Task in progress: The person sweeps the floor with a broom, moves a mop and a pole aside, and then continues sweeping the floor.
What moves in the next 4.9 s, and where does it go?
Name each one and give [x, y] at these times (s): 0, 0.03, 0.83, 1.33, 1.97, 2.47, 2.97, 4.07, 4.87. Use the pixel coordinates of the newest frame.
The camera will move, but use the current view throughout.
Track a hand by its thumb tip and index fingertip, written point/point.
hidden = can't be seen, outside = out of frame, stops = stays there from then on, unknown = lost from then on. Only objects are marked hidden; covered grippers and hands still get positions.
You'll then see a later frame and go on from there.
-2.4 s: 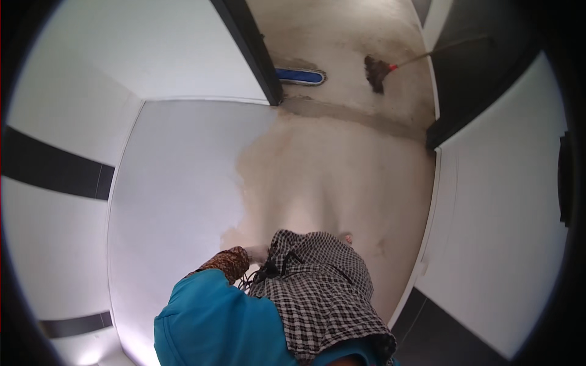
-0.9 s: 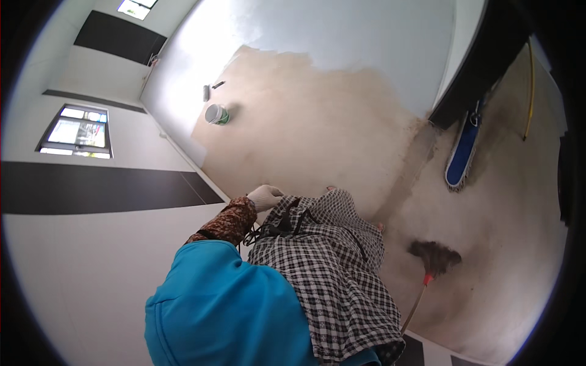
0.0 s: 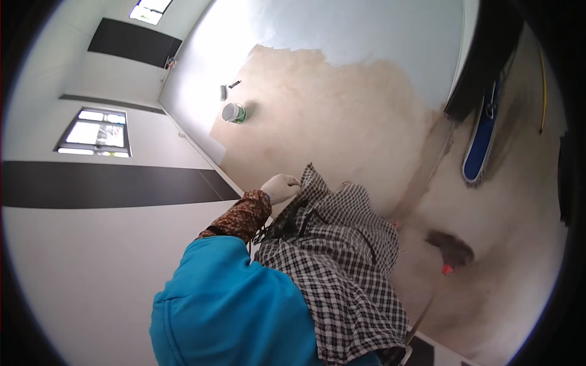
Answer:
wooden-handled broom with red collar: [441, 282] [444, 278] [277, 126] [282, 141] [279, 161] [279, 165] [275, 156] [251, 146] [267, 151]
left hand: [299, 190]/[299, 187] [301, 189]/[300, 186] [289, 124]/[299, 124] [301, 137]/[299, 145] [306, 152]/[313, 155] [310, 156]/[305, 164] [298, 130]/[299, 143] [259, 128]/[268, 137] [269, 117]/[277, 131]
right hand: [402, 339]/[410, 337] [407, 337]/[413, 335] [376, 207]/[392, 177] [314, 175]/[327, 157] [358, 156]/[359, 139] [329, 141]/[334, 131] [302, 36]/[304, 41] [254, 69]/[262, 66] [257, 45]/[263, 52]

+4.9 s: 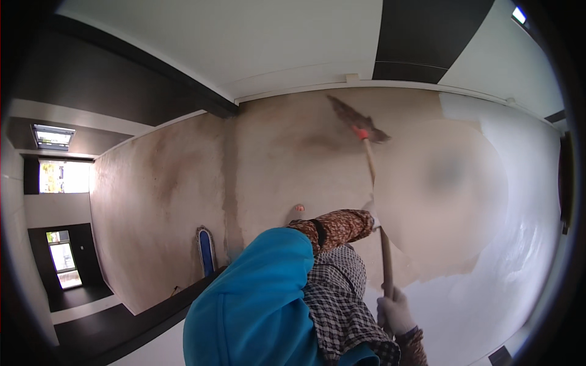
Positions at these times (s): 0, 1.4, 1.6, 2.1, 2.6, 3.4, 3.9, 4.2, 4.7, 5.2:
wooden-handled broom with red collar: [371, 167] [244, 157] [245, 153] [251, 123] [217, 133] [198, 143] [205, 139] [205, 140] [202, 140] [205, 145]
left hand: [379, 209]/[368, 196] [167, 233]/[162, 236] [188, 219]/[178, 225] [177, 205]/[169, 211] [162, 181]/[165, 197] [150, 212]/[153, 216] [164, 215]/[170, 219] [169, 221]/[175, 226] [180, 222]/[182, 226] [185, 223]/[188, 224]
right hand: [381, 301]/[384, 290] [269, 173]/[267, 177] [267, 170]/[266, 174] [269, 158]/[269, 160] [236, 163]/[235, 167] [213, 166]/[214, 171] [225, 162]/[229, 167] [226, 166]/[230, 169] [226, 163]/[231, 167] [230, 164]/[235, 168]

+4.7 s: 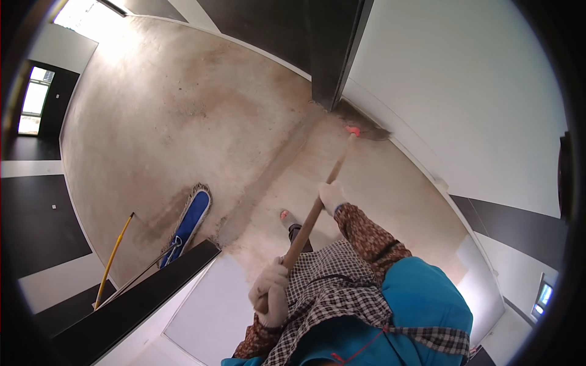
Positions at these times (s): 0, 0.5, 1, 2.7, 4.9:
wooden-handled broom with red collar: [338, 165] [334, 171] [329, 175] [425, 231] [450, 240]
left hand: [278, 282]/[283, 292] [281, 282]/[288, 290] [277, 292]/[282, 297] [356, 303]/[351, 312] [400, 314]/[398, 300]
right hand: [321, 188]/[320, 194] [321, 189]/[321, 196] [315, 195]/[315, 201] [383, 229]/[380, 230] [413, 241]/[406, 242]

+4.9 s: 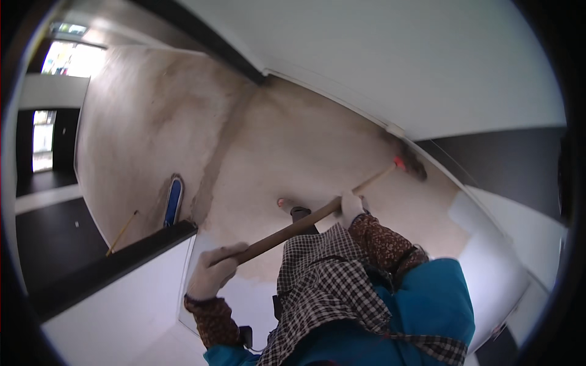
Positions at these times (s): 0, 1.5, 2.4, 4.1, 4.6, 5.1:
wooden-handled broom with red collar: [368, 184] [194, 139] [169, 145] [171, 125] [127, 124] [174, 153]
left hand: [233, 265]/[244, 252] [127, 235]/[131, 228] [109, 208]/[111, 205] [103, 170]/[105, 165] [65, 161]/[67, 157] [104, 161]/[108, 156]
right hand: [339, 195]/[333, 197] [210, 159]/[210, 168] [187, 156]/[184, 164] [187, 142]/[185, 144] [126, 140]/[129, 139] [186, 164]/[188, 166]

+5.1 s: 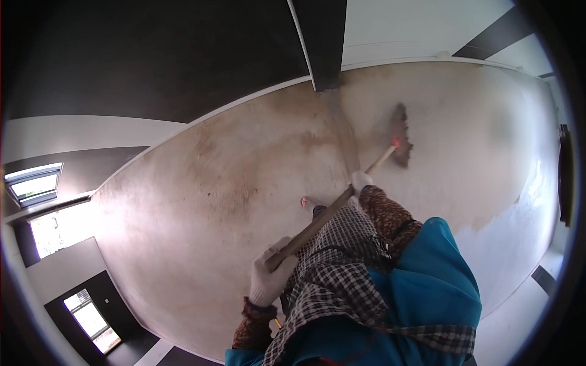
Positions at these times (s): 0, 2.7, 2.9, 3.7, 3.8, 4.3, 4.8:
wooden-handled broom with red collar: [375, 165] [254, 121] [230, 120] [220, 116] [212, 120] [200, 122] [208, 124]
left hand: [290, 258]/[288, 245] [141, 176]/[148, 184] [102, 180]/[110, 189] [133, 173]/[132, 170] [119, 186]/[122, 193] [103, 193]/[107, 204] [112, 198]/[118, 207]
right hand: [352, 188]/[355, 189] [254, 139]/[254, 140] [229, 136]/[229, 143] [230, 134]/[229, 137] [224, 140]/[224, 144] [211, 145]/[213, 149] [215, 144]/[216, 147]

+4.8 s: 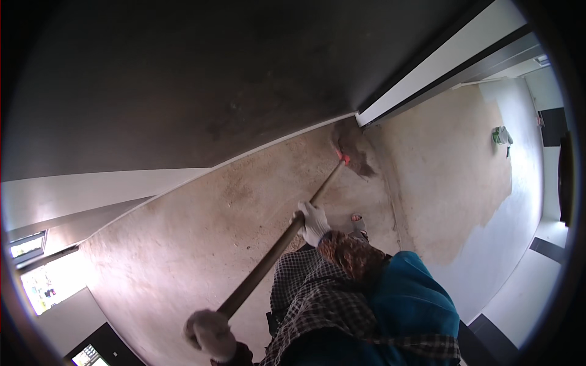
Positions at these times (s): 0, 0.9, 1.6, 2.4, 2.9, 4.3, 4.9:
wooden-handled broom with red collar: [322, 187] [321, 186] [312, 201] [363, 244] [305, 307] [458, 244] [495, 226]
left hand: [200, 319]/[213, 327] [228, 313]/[228, 313] [242, 365]/[240, 365] [294, 362]/outside outside [486, 294]/[464, 312] [474, 236]/[472, 233]
right hand: [301, 202]/[302, 205] [302, 201]/[302, 205] [296, 221]/[298, 222] [334, 240]/[335, 241] [270, 288]/[270, 293] [428, 237]/[411, 231] [492, 234]/[495, 235]

